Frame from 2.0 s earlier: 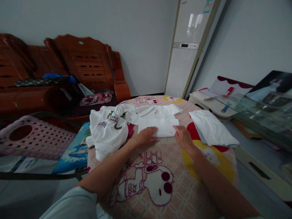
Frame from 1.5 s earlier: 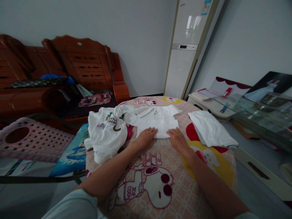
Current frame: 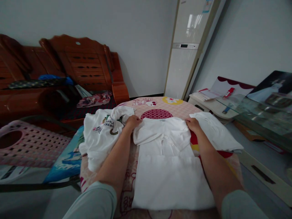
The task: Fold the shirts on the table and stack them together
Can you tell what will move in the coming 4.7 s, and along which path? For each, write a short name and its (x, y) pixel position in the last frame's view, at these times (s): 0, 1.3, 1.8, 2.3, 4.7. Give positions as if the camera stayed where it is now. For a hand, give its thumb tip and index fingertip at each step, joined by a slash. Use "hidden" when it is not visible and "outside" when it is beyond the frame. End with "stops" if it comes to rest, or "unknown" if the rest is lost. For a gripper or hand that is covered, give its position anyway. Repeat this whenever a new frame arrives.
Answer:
left hand: (141, 121)/(140, 122) (143, 117)/(145, 117) (146, 120)/(149, 117) (146, 120)/(148, 116) (140, 118)/(144, 115)

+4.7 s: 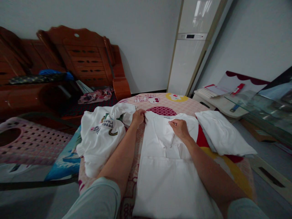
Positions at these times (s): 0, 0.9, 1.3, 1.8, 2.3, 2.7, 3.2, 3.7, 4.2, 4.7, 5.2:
left hand: (141, 115)/(146, 113) (145, 118)/(148, 115) (161, 122)/(164, 117) (165, 128)/(168, 121) (165, 128)/(168, 121) (165, 127)/(168, 121) (170, 129)/(174, 125) (171, 130)/(176, 127) (177, 128)/(178, 126) (170, 126)/(170, 126) (166, 123)/(165, 125)
right hand: (169, 122)/(169, 125) (174, 123)/(172, 123) (175, 125)/(173, 124) (166, 145)/(164, 146) (184, 130)/(182, 133) (193, 134)/(198, 138) (191, 126)/(193, 126) (198, 121)/(194, 115) (191, 113)/(189, 110) (191, 113)/(190, 111) (185, 122)/(182, 118)

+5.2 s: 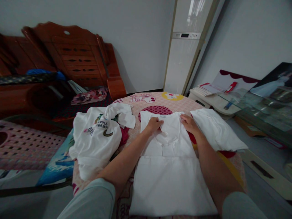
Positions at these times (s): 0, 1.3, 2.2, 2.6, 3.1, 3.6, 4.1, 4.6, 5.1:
plain white T-shirt: (168, 158) (167, 158) (167, 157) (166, 157) (166, 157) (167, 158) (168, 159) (169, 162) (165, 138)
left hand: (162, 122)/(161, 124) (157, 122)/(157, 124) (156, 121)/(156, 122) (155, 122)/(156, 119) (152, 121)/(154, 118) (161, 148)/(160, 149) (158, 163)/(158, 159) (156, 157)/(160, 157) (150, 115)/(153, 115)
right hand: (181, 121)/(178, 117) (170, 135)/(166, 136) (164, 144)/(162, 145) (164, 141)/(165, 141) (166, 139)/(165, 140) (178, 161)/(178, 156) (183, 166)/(183, 162) (187, 159)/(179, 155) (177, 115)/(173, 115)

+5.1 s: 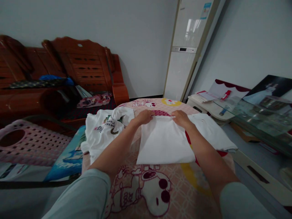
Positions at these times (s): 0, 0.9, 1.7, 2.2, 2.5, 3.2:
left hand: (151, 118)/(154, 118) (156, 135)/(157, 127) (142, 142)/(142, 138) (148, 142)/(148, 135) (151, 146)/(147, 132) (155, 142)/(155, 131)
right hand: (175, 119)/(171, 118) (168, 134)/(168, 127) (187, 145)/(185, 138) (187, 145)/(186, 135) (187, 150)/(184, 135) (186, 137)/(186, 132)

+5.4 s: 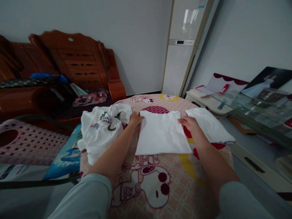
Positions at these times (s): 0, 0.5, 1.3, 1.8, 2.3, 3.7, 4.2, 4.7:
plain white T-shirt: (162, 133) (162, 133) (163, 139) stops
left hand: (143, 118)/(139, 114) (145, 114)/(144, 112) (143, 129)/(144, 128) (142, 133)/(145, 130) (162, 133)/(165, 125) (165, 139)/(168, 127) (165, 141)/(170, 131) (165, 142)/(170, 132)
right hand: (179, 116)/(184, 116) (178, 111)/(180, 109) (187, 129)/(183, 128) (185, 134)/(183, 130) (187, 128)/(184, 125) (181, 125)/(183, 127) (182, 125)/(183, 127) (173, 128)/(168, 123)

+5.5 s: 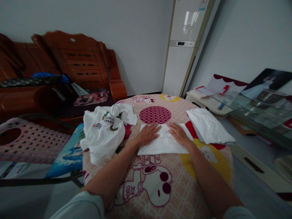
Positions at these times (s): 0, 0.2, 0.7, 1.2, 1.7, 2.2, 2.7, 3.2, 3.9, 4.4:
left hand: (158, 136)/(160, 128) (158, 136)/(160, 127) (155, 127)/(158, 121) (150, 126)/(151, 122) (143, 126)/(146, 125) stops
right hand: (169, 131)/(166, 126) (172, 129)/(170, 124) (174, 130)/(173, 123) stops

